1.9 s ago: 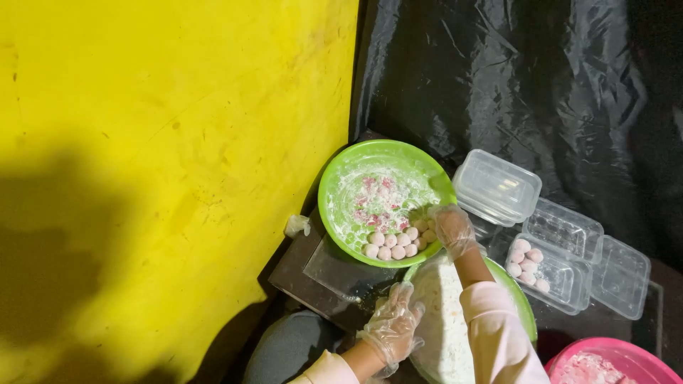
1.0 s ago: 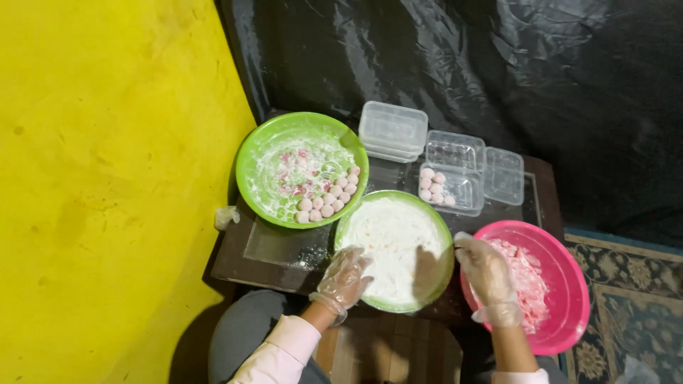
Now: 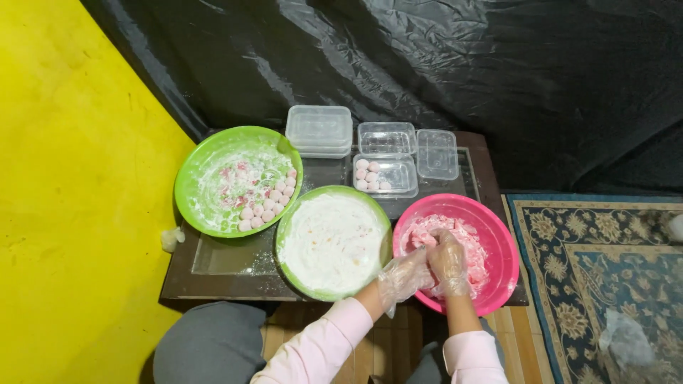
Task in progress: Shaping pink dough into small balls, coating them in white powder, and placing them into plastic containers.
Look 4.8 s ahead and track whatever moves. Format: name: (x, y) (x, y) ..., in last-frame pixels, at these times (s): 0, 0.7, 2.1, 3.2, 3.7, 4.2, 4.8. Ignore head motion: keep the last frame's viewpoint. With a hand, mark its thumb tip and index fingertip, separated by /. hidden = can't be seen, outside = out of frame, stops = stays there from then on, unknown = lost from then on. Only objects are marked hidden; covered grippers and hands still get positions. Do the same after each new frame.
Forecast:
piece of pink dough: hidden hidden hidden hidden hidden (442, 235) (428, 229)
left hand: (426, 249)/(435, 252) (422, 232)/(434, 239) (427, 234)/(433, 230) (415, 224)/(418, 230) (422, 227)/(425, 235) (433, 220)/(442, 231) (429, 233)/(428, 234)
right hand: (426, 246)/(431, 235) (426, 238)/(435, 230) (424, 246)/(430, 228) (421, 237)/(427, 233) (436, 226)/(437, 225) (455, 223)/(446, 220) (430, 241)/(431, 219)

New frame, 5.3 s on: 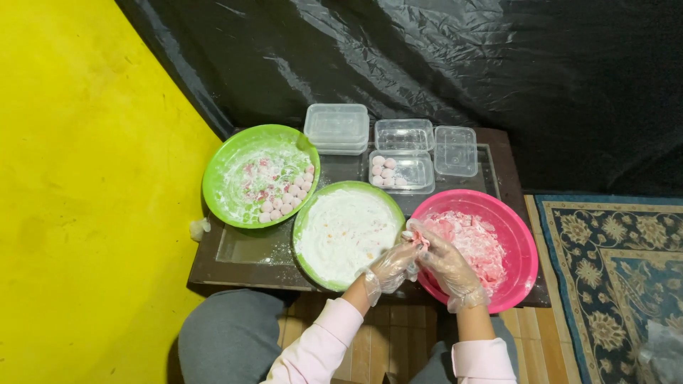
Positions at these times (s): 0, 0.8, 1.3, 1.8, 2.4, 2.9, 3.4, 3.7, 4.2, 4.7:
piece of pink dough: (419, 240) (388, 251) (380, 250) (365, 255) (361, 252) (362, 255) (369, 261) (351, 259) (361, 258) (368, 258)
left hand: (417, 246)/(424, 249) (389, 255)/(389, 255) (380, 264)/(383, 270) (353, 258)/(373, 257) (366, 262)/(364, 247) (362, 261)/(359, 259) (354, 275)/(367, 267) (343, 254)/(361, 247) (372, 265)/(363, 253) (360, 270)/(361, 262)
right hand: (416, 256)/(416, 222) (385, 258)/(391, 234) (380, 242)/(382, 239) (376, 240)/(367, 233) (368, 270)/(372, 232) (360, 258)/(368, 242) (382, 229)/(375, 234) (356, 261)/(360, 241) (355, 272)/(359, 242) (371, 236)/(373, 241)

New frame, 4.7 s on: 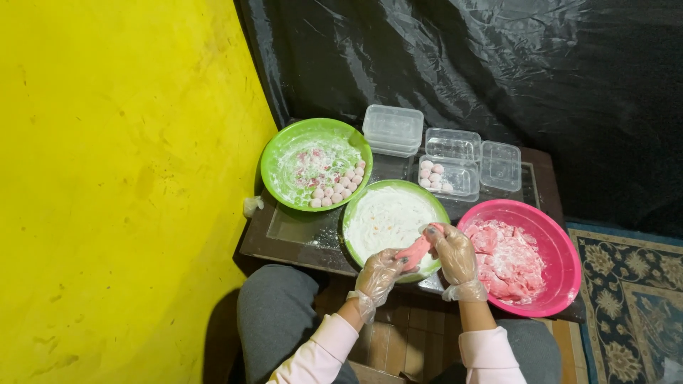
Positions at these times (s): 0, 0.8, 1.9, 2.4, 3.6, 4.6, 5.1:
piece of pink dough: (418, 247) (407, 238) (417, 252) (403, 242) (417, 243) (412, 244) (415, 239)
left hand: (410, 258)/(409, 252) (411, 247)/(408, 232) (395, 262)/(408, 257) (387, 236)/(412, 231) (395, 256)/(401, 248) (406, 246)/(402, 241) (389, 246)/(399, 245)
right hand: (426, 227)/(425, 233) (419, 258)/(418, 215) (437, 221)/(434, 233) (403, 250)/(400, 233) (443, 218)/(436, 229) (406, 241)/(411, 234) (439, 215)/(435, 215)

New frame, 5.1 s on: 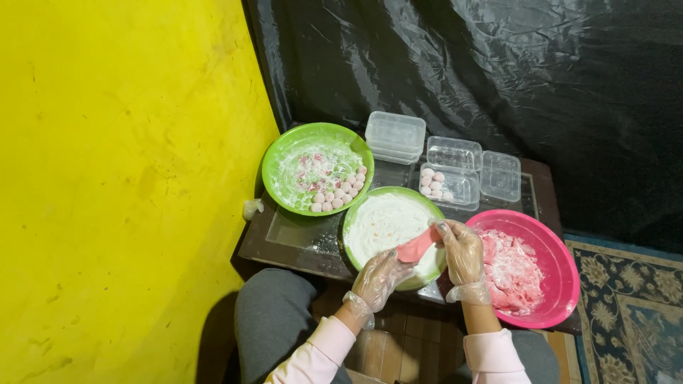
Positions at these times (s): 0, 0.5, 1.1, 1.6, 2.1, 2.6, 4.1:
piece of pink dough: (416, 246) (402, 235) (411, 252) (414, 255) (397, 246) (408, 250) (398, 256)
left hand: (390, 253)/(399, 252) (405, 238)/(405, 233) (404, 256)/(404, 254) (397, 269)/(404, 260) (405, 249)/(406, 236) (411, 263)/(407, 259) (397, 252)/(402, 247)
right hand: (440, 224)/(436, 224) (418, 258)/(414, 228) (413, 259)/(409, 242) (435, 230)/(428, 230) (418, 270)/(407, 226) (399, 255)/(409, 238) (408, 261)/(404, 242)

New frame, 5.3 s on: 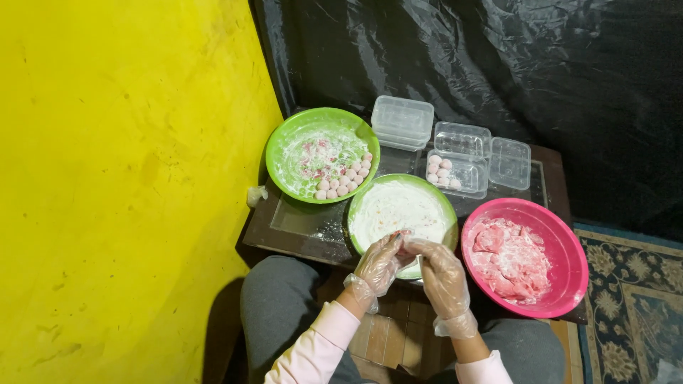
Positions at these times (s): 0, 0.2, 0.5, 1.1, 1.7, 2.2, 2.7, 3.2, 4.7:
piece of pink dough: (403, 241) (402, 249) (410, 255) (413, 256) (406, 257) (401, 258) (401, 262) hidden hidden
left hand: (398, 240)/(409, 231) (402, 233)/(406, 244) (408, 243)/(412, 252) (381, 221)/(403, 223) (377, 226)/(399, 224) (399, 226)/(418, 232) (398, 231)/(399, 243) (358, 224)/(408, 223) (368, 221)/(409, 225)
right hand: (422, 261)/(410, 247) (416, 257)/(411, 245) (420, 261)/(421, 254) (418, 256)/(415, 242) (399, 269)/(393, 255) (398, 262)/(399, 250) (401, 241)/(396, 223) (379, 258)/(392, 228) (396, 234)/(409, 207)

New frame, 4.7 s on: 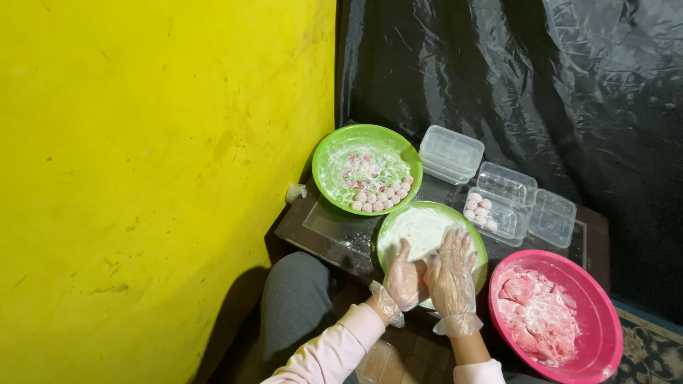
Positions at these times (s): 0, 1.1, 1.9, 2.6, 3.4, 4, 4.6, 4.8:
left hand: (404, 237)/(446, 249) (375, 233)/(432, 234) (376, 233)/(438, 236) (388, 237)/(446, 241) (394, 255)/(412, 231) (373, 232)/(420, 234) (391, 238)/(430, 220) (374, 238)/(425, 234)
right hand: (432, 256)/(449, 232) (407, 268)/(427, 244) (417, 252)/(435, 232) (408, 239)/(428, 217) (397, 256)/(415, 229) (411, 266)/(429, 239) (409, 240)/(429, 215) (418, 246)/(436, 226)

